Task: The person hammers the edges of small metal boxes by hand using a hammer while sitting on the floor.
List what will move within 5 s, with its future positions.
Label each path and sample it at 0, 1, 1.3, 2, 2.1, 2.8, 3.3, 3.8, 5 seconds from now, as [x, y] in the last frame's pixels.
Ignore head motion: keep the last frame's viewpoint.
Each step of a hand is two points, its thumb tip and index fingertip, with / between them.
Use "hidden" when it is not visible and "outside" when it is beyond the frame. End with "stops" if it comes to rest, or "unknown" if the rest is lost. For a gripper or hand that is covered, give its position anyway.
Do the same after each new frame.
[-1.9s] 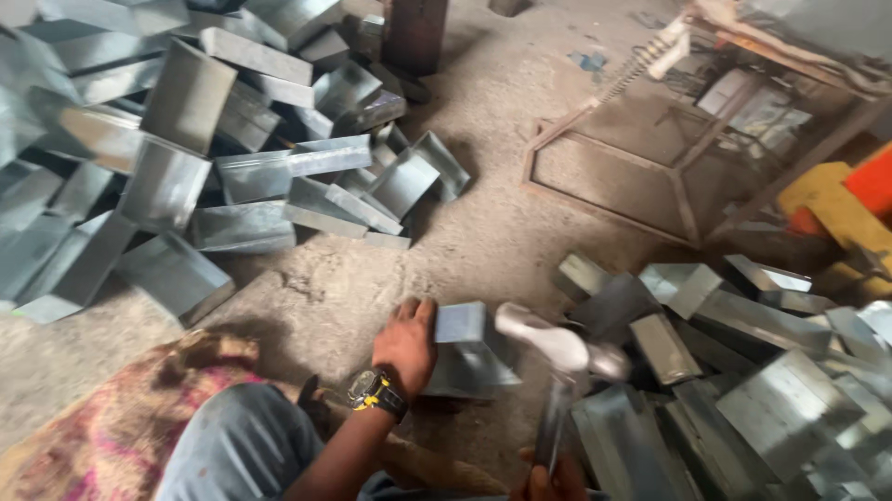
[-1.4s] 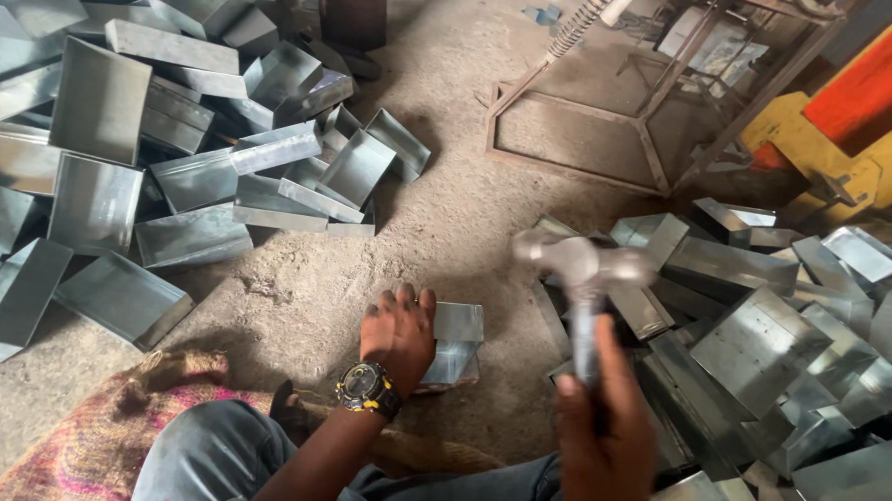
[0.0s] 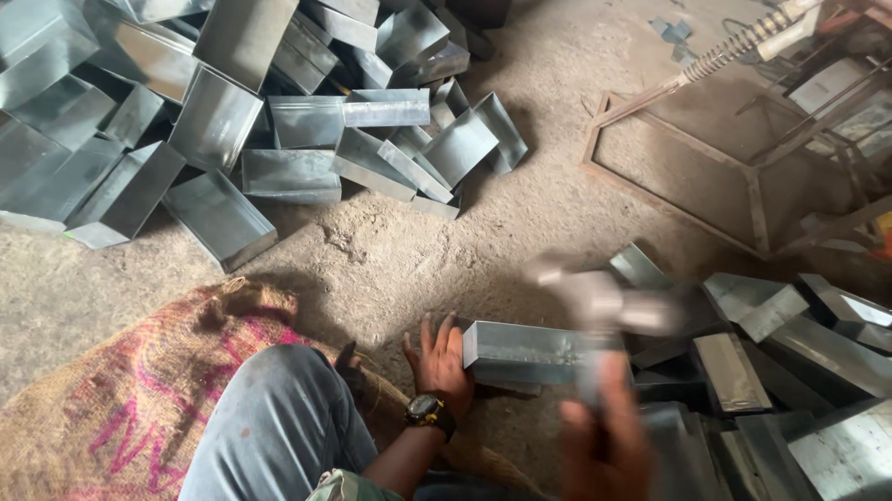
ball-peen hammer: [599, 331] [589, 339] [680, 337] [603, 318] [595, 334] [597, 359] [559, 365] [548, 361] [641, 363]
small sheet-metal box: [523, 355] [517, 343] [514, 334] [530, 339] [530, 335] [486, 341] [468, 347] [456, 362] [457, 365]
left hand: [458, 363]/[454, 328] [466, 332]/[477, 290] [480, 320]/[493, 276] [483, 349]/[479, 320] [484, 345]/[480, 313] [494, 337]/[494, 321] [479, 324]/[478, 317] [471, 339]/[456, 326] [487, 345]/[462, 322]
right hand: [563, 401]/[596, 356] [589, 400]/[601, 360] [665, 415]/[698, 379] [599, 414]/[636, 368] [592, 411]/[623, 375] [587, 405]/[617, 365] [561, 401]/[583, 363] [546, 403]/[576, 362] [609, 426]/[654, 395]

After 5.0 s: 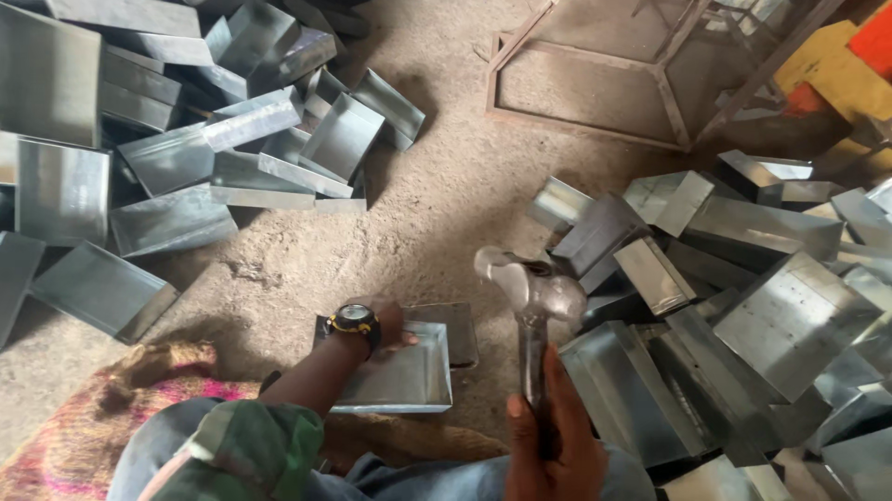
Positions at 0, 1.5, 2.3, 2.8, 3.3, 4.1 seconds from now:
ball-peen hammer: [532, 323] [522, 345] [662, 252] [548, 262] [510, 303] [511, 321]
small sheet-metal box: [394, 369] [420, 330] [416, 326] [417, 323] [406, 320] [421, 324]
left hand: [419, 340]/[391, 324] [382, 336]/[377, 291] [394, 293]/[396, 279] [396, 288]/[398, 278] [375, 317]/[354, 269] [387, 320]/[374, 292]
right hand: [513, 397]/[551, 352] [518, 394]/[539, 355] [602, 367]/[650, 319] [537, 345]/[557, 301] [514, 375]/[533, 323] [514, 393]/[536, 337]

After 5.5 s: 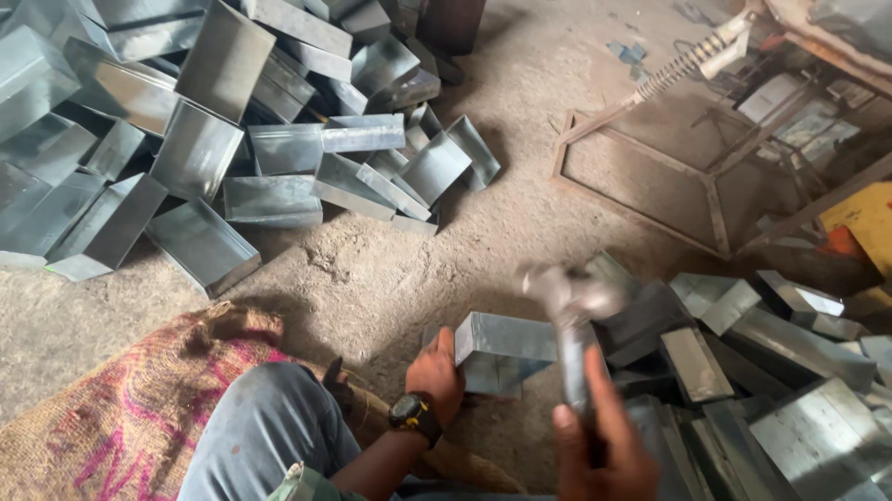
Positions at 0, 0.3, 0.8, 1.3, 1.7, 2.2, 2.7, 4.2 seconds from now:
ball-peen hammer: [571, 330] [556, 346] [516, 354] [552, 353] [642, 354] [582, 388] [574, 398] [551, 413]
small sheet-metal box: [503, 354] [500, 352] [489, 346] [497, 345] [462, 364] [468, 359] [460, 357] [449, 348]
left hand: [455, 358]/[451, 344] [453, 361]/[449, 344] [448, 362]/[442, 341] [448, 358]/[444, 337] [459, 344]/[465, 316] [466, 350]/[470, 328] [455, 350]/[461, 330] [379, 354]/[377, 357]
right hand: [562, 409]/[596, 360] [550, 413]/[576, 368] [526, 416]/[545, 375] [538, 410]/[566, 370] [623, 428]/[667, 380] [577, 446]/[599, 410] [563, 442]/[583, 415] [548, 444]/[559, 423]

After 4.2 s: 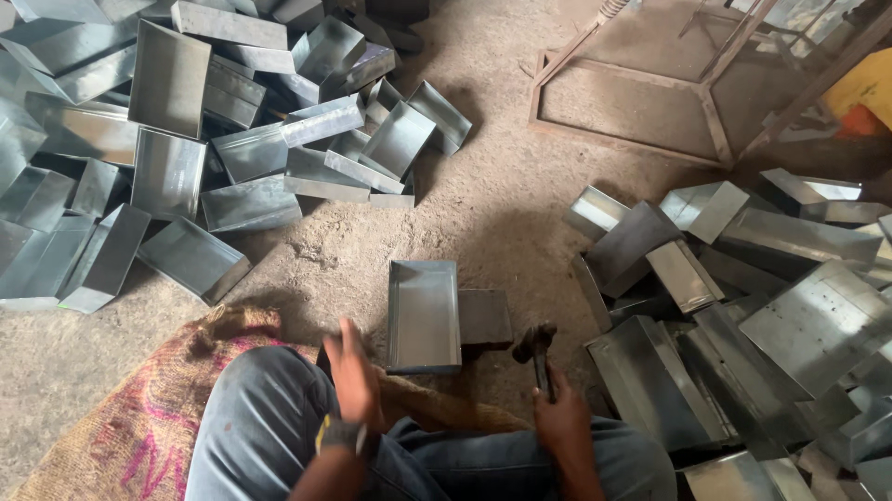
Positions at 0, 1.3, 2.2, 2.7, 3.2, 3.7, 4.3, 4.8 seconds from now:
ball-peen hammer: [538, 360] [556, 391] [516, 343] [515, 371] [551, 322] [540, 331] [558, 319] [521, 318]
small sheet-metal box: [424, 316] outside hidden hidden hidden hidden hidden hidden
small sheet-metal box: [644, 383] [644, 383] [644, 383] [476, 318] [455, 317] [458, 310] [468, 312] [464, 330]
left hand: [351, 332]/[358, 337] outside/[257, 23] [651, 344]/[658, 341] [475, 278]/[475, 279] [463, 292]/[429, 253] [468, 284]/[442, 249] [469, 294]/[447, 256] [458, 313]/[443, 274]
right hand: [536, 390]/[549, 369] [526, 368]/[535, 346] [530, 418]/[540, 387] [504, 409]/[516, 373] [553, 367]/[573, 343] [546, 361]/[561, 336] [546, 361]/[570, 331] [526, 348]/[544, 334]

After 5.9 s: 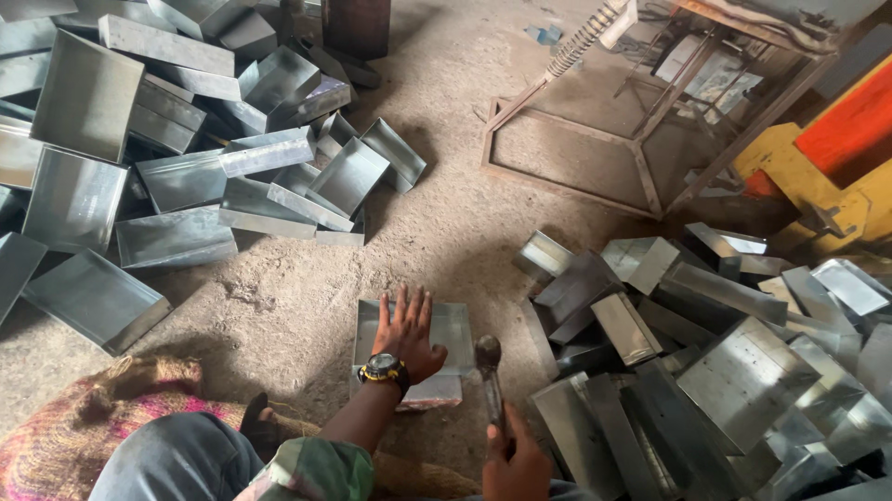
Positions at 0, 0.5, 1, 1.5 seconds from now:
ball-peen hammer: [491, 379] [546, 336] [513, 341] [520, 368]
small sheet-metal box: [414, 348] [405, 374] [403, 379] [407, 361]
left hand: [437, 354]/[422, 295] [424, 395]/[417, 323] [422, 399]/[416, 326] [399, 334]/[404, 322]
right hand: [500, 419]/[520, 401] [525, 403]/[557, 370] [511, 405]/[532, 375] [516, 413]/[531, 404]

